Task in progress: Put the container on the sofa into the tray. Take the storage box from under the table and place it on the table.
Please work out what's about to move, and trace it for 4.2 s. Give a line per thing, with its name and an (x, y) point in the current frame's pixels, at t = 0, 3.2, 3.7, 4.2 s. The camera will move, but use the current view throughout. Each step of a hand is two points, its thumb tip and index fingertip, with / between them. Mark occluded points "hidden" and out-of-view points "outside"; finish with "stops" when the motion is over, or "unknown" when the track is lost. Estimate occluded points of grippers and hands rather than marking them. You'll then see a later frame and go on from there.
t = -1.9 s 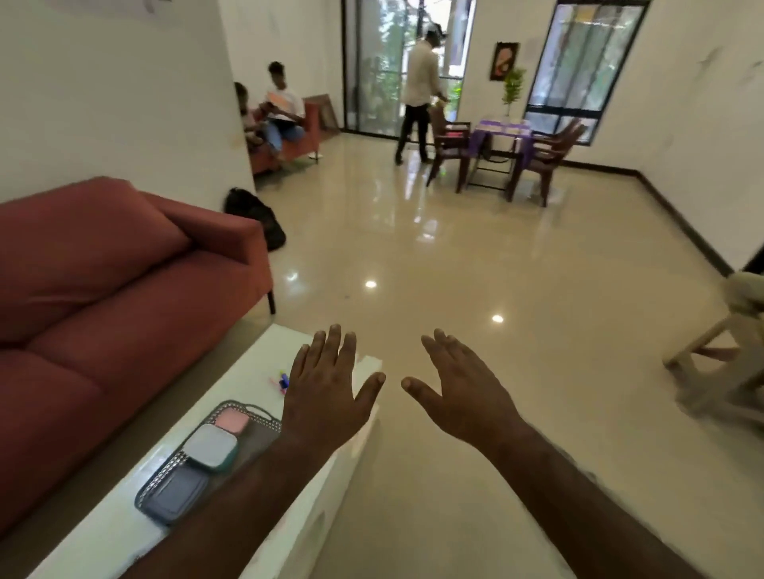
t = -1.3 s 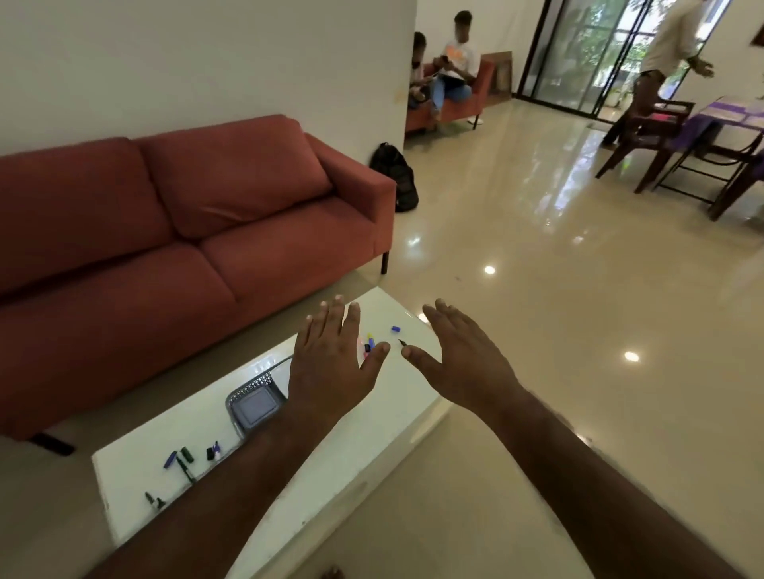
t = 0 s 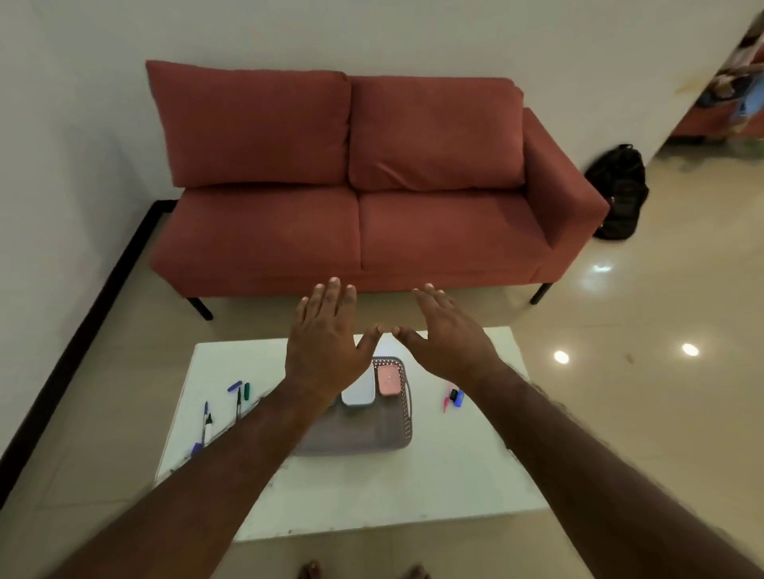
left hand: (377, 324)/(346, 288) (464, 500)/(462, 471) unknown

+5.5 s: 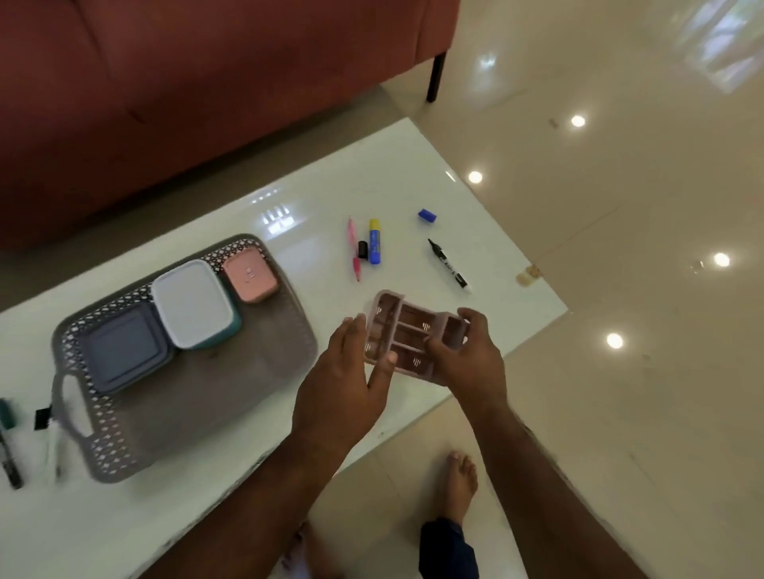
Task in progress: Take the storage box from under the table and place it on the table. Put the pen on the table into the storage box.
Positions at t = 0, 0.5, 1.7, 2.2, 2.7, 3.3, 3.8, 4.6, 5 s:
pink compartment storage box: (413, 339) (383, 327) stops
black and white marker: (450, 265) (450, 265) (427, 241) (320, 237) (288, 264) (290, 264) (315, 272) (319, 263) (343, 255)
black marker cap: (363, 249) (363, 249) (363, 249) (363, 249) (363, 249) (363, 251) (342, 220) (332, 231) (361, 221)
left hand: (392, 352)/(360, 311) (387, 363)/(348, 340) (382, 294)/(346, 271) (334, 258)/(328, 257) (296, 286)/(293, 289) (297, 287)/(298, 298) (311, 294)/(308, 301) (319, 282)/(318, 300) (341, 275)/(336, 281)
right hand: (432, 338)/(456, 313) (395, 309)/(402, 275) (431, 253)/(432, 244) (316, 241)/(323, 236) (355, 255)/(358, 235) (362, 256)/(365, 248) (346, 215)/(341, 209) (334, 231)/(330, 222) (360, 229)/(359, 217)

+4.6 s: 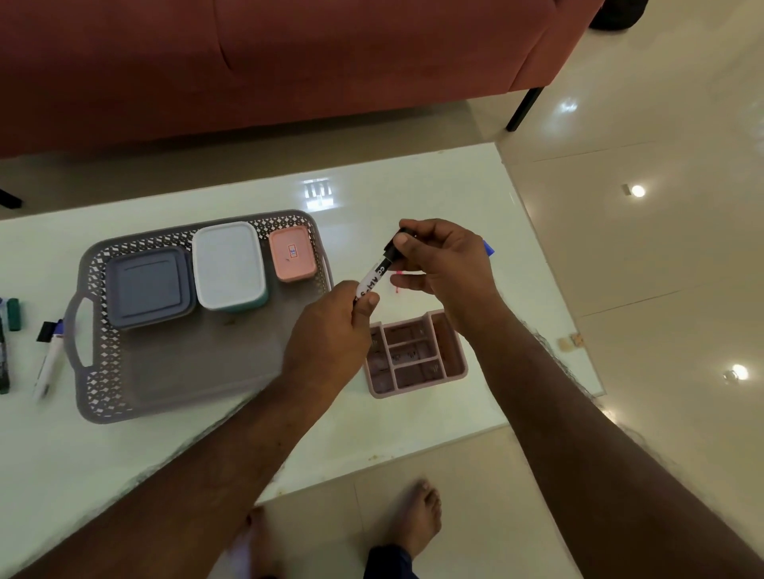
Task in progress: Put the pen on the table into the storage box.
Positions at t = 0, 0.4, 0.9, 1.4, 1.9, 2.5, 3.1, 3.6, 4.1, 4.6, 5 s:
black and white marker: (377, 272) (407, 273) (463, 312) (454, 307) (455, 307) (450, 364) stops
black marker cap: (401, 242) (436, 243) (479, 283) (470, 284) (477, 279) (458, 380) stops
pink pen: (398, 282) (398, 282) (398, 282) (398, 282) (398, 282) (398, 282) (398, 282) (400, 255) (423, 226) (392, 333) (396, 327)
left hand: (371, 291)/(362, 308) (397, 292)/(387, 295) (408, 361)/(379, 306) (425, 390)/(382, 305) (419, 389)/(378, 305) (426, 389)/(381, 303) (430, 381)/(382, 299) (423, 363)/(379, 289) (410, 362)/(367, 289) (409, 396)/(371, 312) (408, 393)/(370, 315)
right hand: (403, 244)/(401, 232) (432, 251)/(433, 237) (469, 297)/(476, 271) (462, 292)/(468, 271) (466, 286)/(473, 272) (493, 266)/(488, 270) (434, 251)/(437, 243) (394, 269)/(399, 265) (415, 253)/(425, 217) (401, 323)/(393, 320) (398, 323)/(390, 304)

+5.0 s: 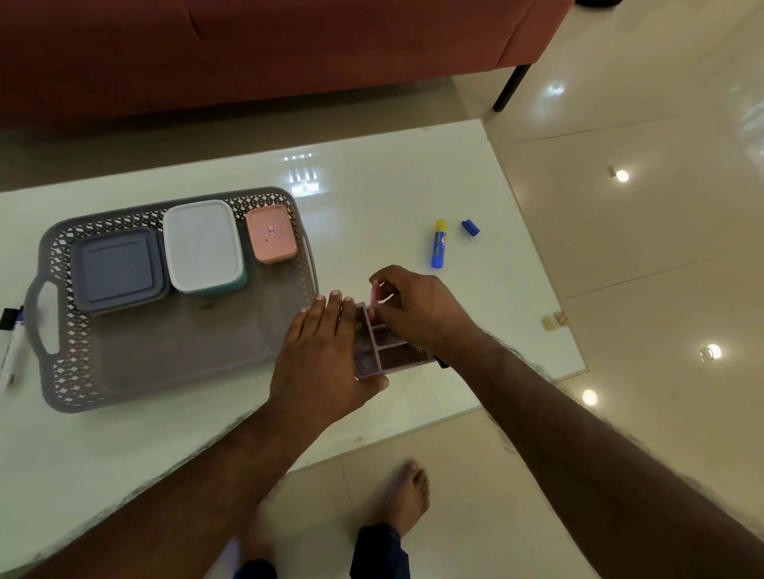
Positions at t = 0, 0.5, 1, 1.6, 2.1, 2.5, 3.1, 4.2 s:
pink pen: (374, 298) (406, 303) stops
blue glue stick with yellow cap: (439, 244) (439, 244) (437, 226) (395, 312) (381, 326) (403, 338) stops
blue marker cap: (470, 227) (470, 227) (470, 227) (470, 227) (470, 227) (470, 227) (468, 228) (471, 342)
left hand: (392, 372)/(352, 294) (393, 371)/(349, 287) (394, 368)/(350, 286) (395, 370)/(352, 289) (395, 369)/(351, 288) (396, 369)/(350, 287) (398, 369)/(349, 289) (421, 382)/(376, 305)
right hand: (381, 302)/(373, 282) (421, 253)/(427, 236) (440, 241)/(448, 232) (406, 305)/(398, 283) (383, 328)/(378, 310) (434, 283)/(435, 269) (459, 258)/(471, 225) (466, 348)/(470, 319)

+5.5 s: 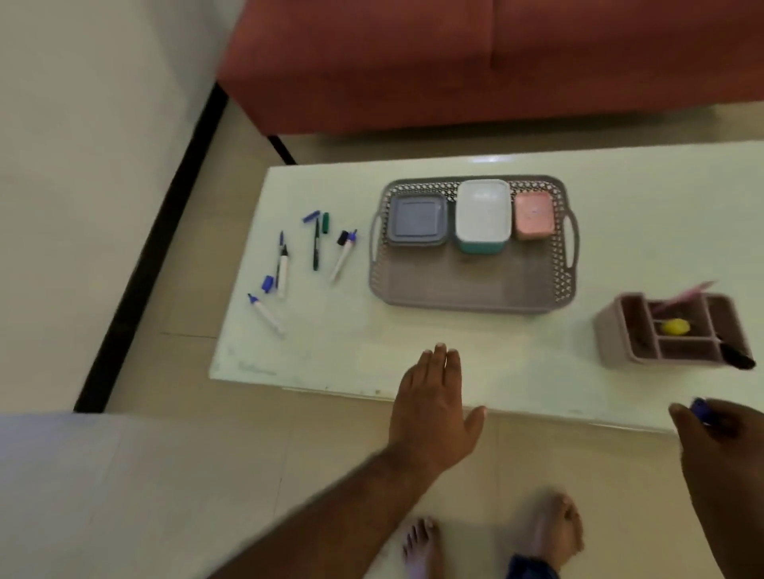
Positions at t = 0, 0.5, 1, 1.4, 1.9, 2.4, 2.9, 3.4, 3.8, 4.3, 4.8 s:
blue marker cap: (703, 412) (536, 378) (467, 340) (463, 336) (436, 311) (405, 226) (437, 237) (454, 251) (467, 250) (585, 224) outside
white marker with blue tip: (343, 257) (343, 257) (345, 247) (345, 255) (333, 268) (374, 265) (406, 269) (427, 279) (447, 280) (566, 265) outside
left hand: (484, 408)/(450, 355) (366, 326)/(347, 319) (348, 270)/(336, 255) (346, 281)/(341, 275) (333, 291)/(319, 276) (357, 294)/(354, 276) (386, 297)/(386, 283) (412, 299)/(412, 286) (433, 303)/(435, 296) (560, 294)/(549, 287) (646, 357)/(608, 316)
right hand: (690, 404)/(708, 423) (532, 383)/(540, 370) (470, 349)/(473, 336) (468, 347)/(471, 334) (441, 319)/(445, 305) (417, 237)/(420, 217) (455, 233)/(448, 211) (469, 247)/(462, 228) (474, 251)/(468, 229) (572, 240)/(576, 217) outside

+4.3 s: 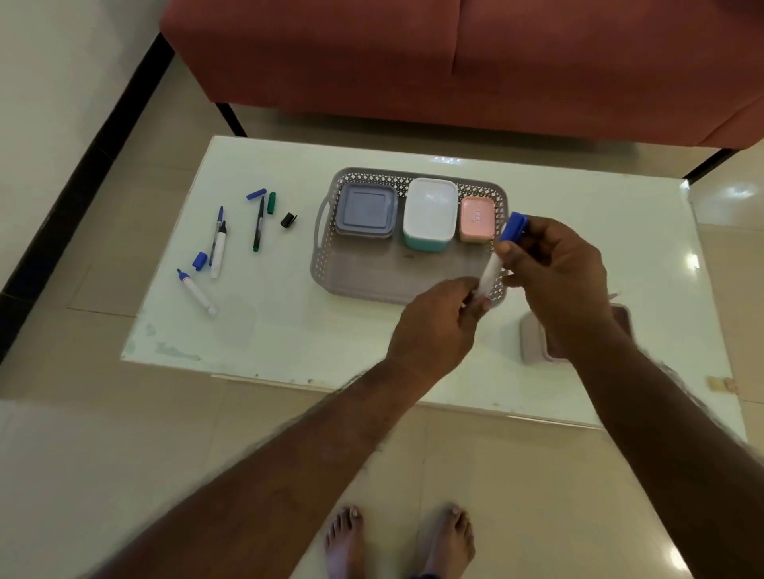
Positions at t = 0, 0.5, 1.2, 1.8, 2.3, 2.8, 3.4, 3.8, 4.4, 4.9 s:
pink compartment storage box: (571, 335) (571, 335) (596, 336) (598, 335) (601, 335) (593, 331) (601, 338) (587, 350) (410, 354) (305, 330)
black and white marker: (621, 354) (621, 354) (621, 354) (621, 354) (644, 311) (646, 311) (656, 330) stops
black marker cap: (630, 363) (630, 363) (630, 363) (630, 363) (663, 304) (659, 304) (671, 317) stops
blue marker cap: (513, 228) (721, 309) (714, 333) (679, 312) stops
white marker with blue tip: (494, 266) (671, 331) (689, 331) (673, 326) stops
left hand: (489, 294)/(481, 287) (557, 357)/(530, 318) (570, 369)/(550, 318) (565, 359)/(554, 319) (572, 360)/(556, 327) (561, 357)/(553, 348) (574, 358)/(550, 329) (538, 349)/(532, 355) (366, 353)/(360, 363) (268, 336)/(268, 346)
right hand: (503, 244)/(510, 223) (670, 311)/(689, 287) (656, 329)/(666, 321) (621, 367)/(658, 337) (650, 305)/(655, 289) (639, 306)/(651, 270) (632, 342)/(647, 326) (623, 363)/(617, 371) (446, 360)/(447, 362) (353, 340)/(352, 336)

